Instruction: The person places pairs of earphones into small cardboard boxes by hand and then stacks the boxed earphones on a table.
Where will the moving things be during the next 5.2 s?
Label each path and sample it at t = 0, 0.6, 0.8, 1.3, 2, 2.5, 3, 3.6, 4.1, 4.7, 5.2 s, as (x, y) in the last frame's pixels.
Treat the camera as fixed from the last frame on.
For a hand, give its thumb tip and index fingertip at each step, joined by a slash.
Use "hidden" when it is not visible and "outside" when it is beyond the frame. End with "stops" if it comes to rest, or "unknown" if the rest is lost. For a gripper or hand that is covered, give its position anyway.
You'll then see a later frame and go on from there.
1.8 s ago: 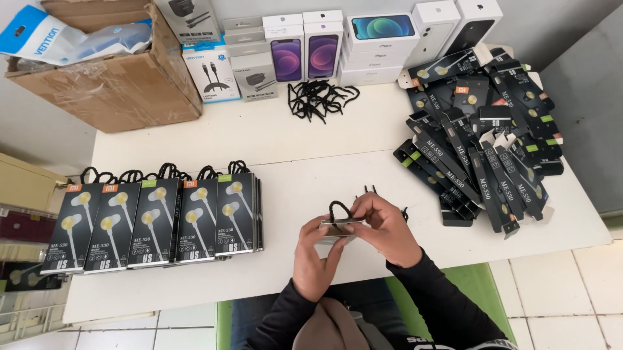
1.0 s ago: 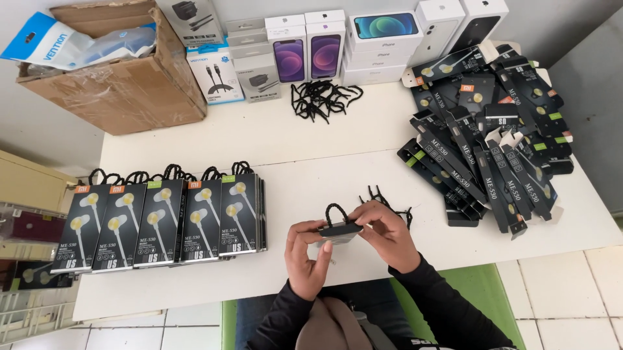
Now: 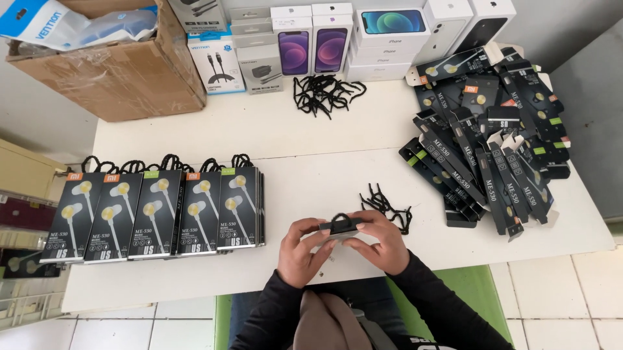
black earphone box with orange logo and cord handle: (342, 229) (333, 249) (333, 249) (333, 248) (336, 238) (286, 216) (202, 204) (192, 210) stops
left hand: (331, 241)/(326, 231) (320, 219)/(310, 210) (312, 207)/(309, 197) (321, 196)/(322, 193) (341, 221)/(331, 199) (284, 265)/(273, 249) (204, 240)/(190, 240) (197, 242)/(193, 240) (283, 246)/(294, 234) (382, 235)/(385, 209) (511, 214)/(496, 187)
right hand: (348, 242)/(357, 224) (331, 220)/(335, 203) (330, 223)/(334, 205) (330, 222)/(334, 205) (351, 206)/(356, 199) (303, 187)/(307, 179) (208, 175)/(213, 166) (195, 178)/(194, 167) (280, 228)/(274, 217) (382, 215)/(375, 214) (483, 204)/(496, 184)

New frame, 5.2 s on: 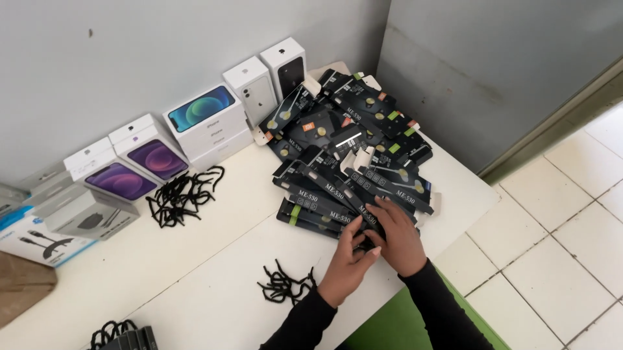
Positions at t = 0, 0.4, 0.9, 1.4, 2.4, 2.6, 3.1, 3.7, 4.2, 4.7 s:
flattened black earphone box with orange logo: (362, 211) (358, 213) (255, 295) (237, 336) (233, 335) (236, 334) (233, 336) outside (233, 343) (228, 338)
left hand: (378, 248)/(361, 218) (377, 238)/(362, 211) (248, 316)/(228, 296) outside/(211, 338) outside/(208, 344) outside/(211, 344) outside/(207, 345) outside outside outside/(214, 346)
right hand: (370, 231)/(368, 207) (372, 230)/(363, 216) (281, 324)/(267, 310) outside/(236, 343) outside/(197, 325) (202, 342)/(187, 318) (219, 329)/(208, 304) outside outside outside/(250, 323)

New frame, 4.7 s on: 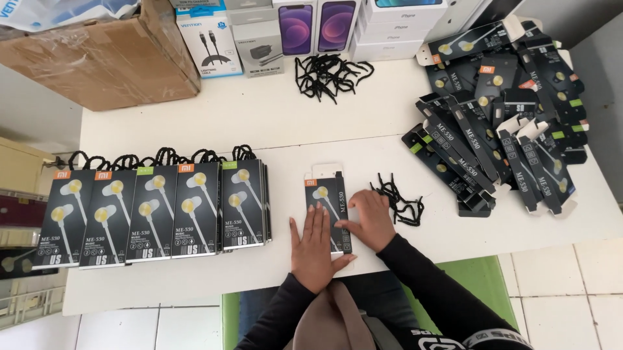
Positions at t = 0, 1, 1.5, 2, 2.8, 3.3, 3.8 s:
left hand: (357, 256)/(326, 210) (344, 239)/(320, 207) (350, 237)/(327, 207) (355, 241)/(330, 208) (351, 243)/(332, 205) (349, 242)/(330, 205) (336, 235)/(319, 204)
right hand: (338, 225)/(353, 210) (331, 216)/(344, 194) (344, 223)/(348, 200) (345, 211)/(344, 194) (341, 203)/(324, 194) (330, 189)/(320, 178) (353, 221)/(367, 192)

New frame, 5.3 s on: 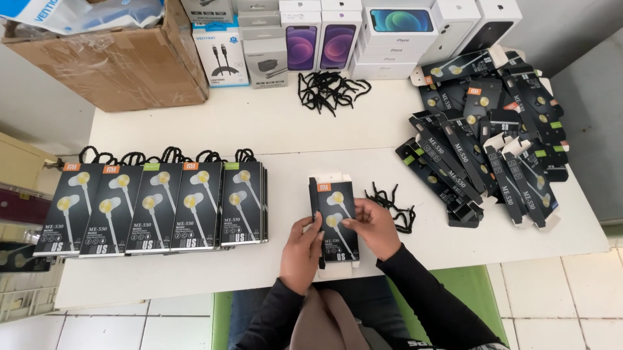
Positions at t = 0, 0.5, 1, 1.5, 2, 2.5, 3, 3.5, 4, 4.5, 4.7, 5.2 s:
flattened black earphone box with orange logo: (335, 222) (332, 224) (331, 224) (331, 225) (331, 218) (333, 218) (330, 219) (333, 222) (333, 220) (329, 223) (327, 221) (323, 226)
left hand: (320, 236)/(320, 215) (328, 246)/(318, 219) (332, 259)/(318, 205) (328, 260)/(318, 197) (323, 236)/(306, 198) (332, 235)/(309, 198) (338, 234)/(318, 202) (345, 240)/(323, 206) (346, 238)/(327, 198) (332, 228)/(319, 201) (324, 233)/(313, 205) (319, 228)/(318, 208)
right hand: (341, 220)/(341, 205) (341, 247)/(343, 214) (340, 253)/(337, 200) (337, 256)/(333, 190) (348, 227)/(356, 193) (348, 228)/(353, 206) (342, 227)/(347, 199) (341, 235)/(343, 206) (342, 235)/(340, 190) (337, 232)/(344, 209) (343, 233)/(348, 204) (344, 227)/(344, 210)

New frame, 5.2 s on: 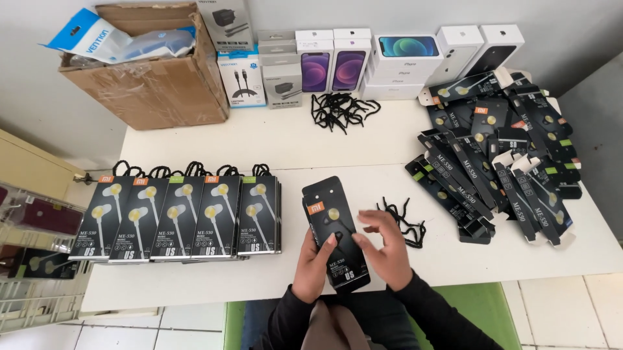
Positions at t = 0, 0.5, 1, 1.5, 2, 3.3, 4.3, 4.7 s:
flattened black earphone box with orange logo: (336, 234) (340, 236) (341, 237) (336, 238) (335, 238) (339, 245) (340, 239) (344, 248)
left hand: (332, 235)/(331, 217) (338, 236)/(333, 220) (338, 235)/(338, 225) (344, 242)/(332, 218) (356, 254)/(332, 221) (348, 245)/(328, 211) (343, 239)/(316, 204) (329, 241)/(307, 214)
right hand: (356, 235)/(356, 219) (361, 233)/(355, 215) (355, 228)/(363, 228) (349, 242)/(347, 229) (348, 229)/(341, 212) (342, 225)/(335, 210) (352, 221)/(367, 189) (366, 238)/(370, 228)

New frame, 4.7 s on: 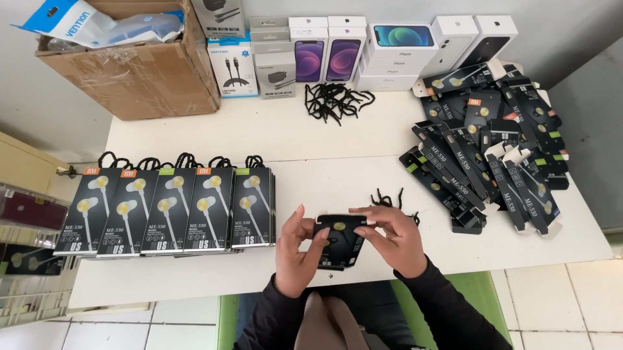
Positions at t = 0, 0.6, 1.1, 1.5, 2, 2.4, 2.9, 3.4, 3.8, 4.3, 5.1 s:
flattened black earphone box with orange logo: (340, 240) (349, 251) (353, 259) (351, 256) (341, 245) (342, 239) (365, 215) (352, 252) (344, 251) (344, 252) (351, 252)
left hand: (324, 234)/(302, 207) (321, 282)/(333, 250) (336, 277)/(329, 259) (336, 263)/(330, 249) (323, 246)/(326, 239) (309, 235)/(310, 231) (314, 232)/(298, 211) (338, 236)/(337, 225) (353, 248)/(343, 234) (340, 239)/(335, 235) (338, 240)/(336, 239)
right hand: (361, 230)/(365, 220) (376, 242)/(371, 240) (387, 243)/(384, 242) (382, 247)/(380, 244) (371, 246)/(364, 238) (360, 244)/(371, 203) (390, 220)/(407, 205) (373, 240)/(367, 236) (363, 234)/(388, 232) (362, 236)/(364, 234) (368, 235)/(371, 235)

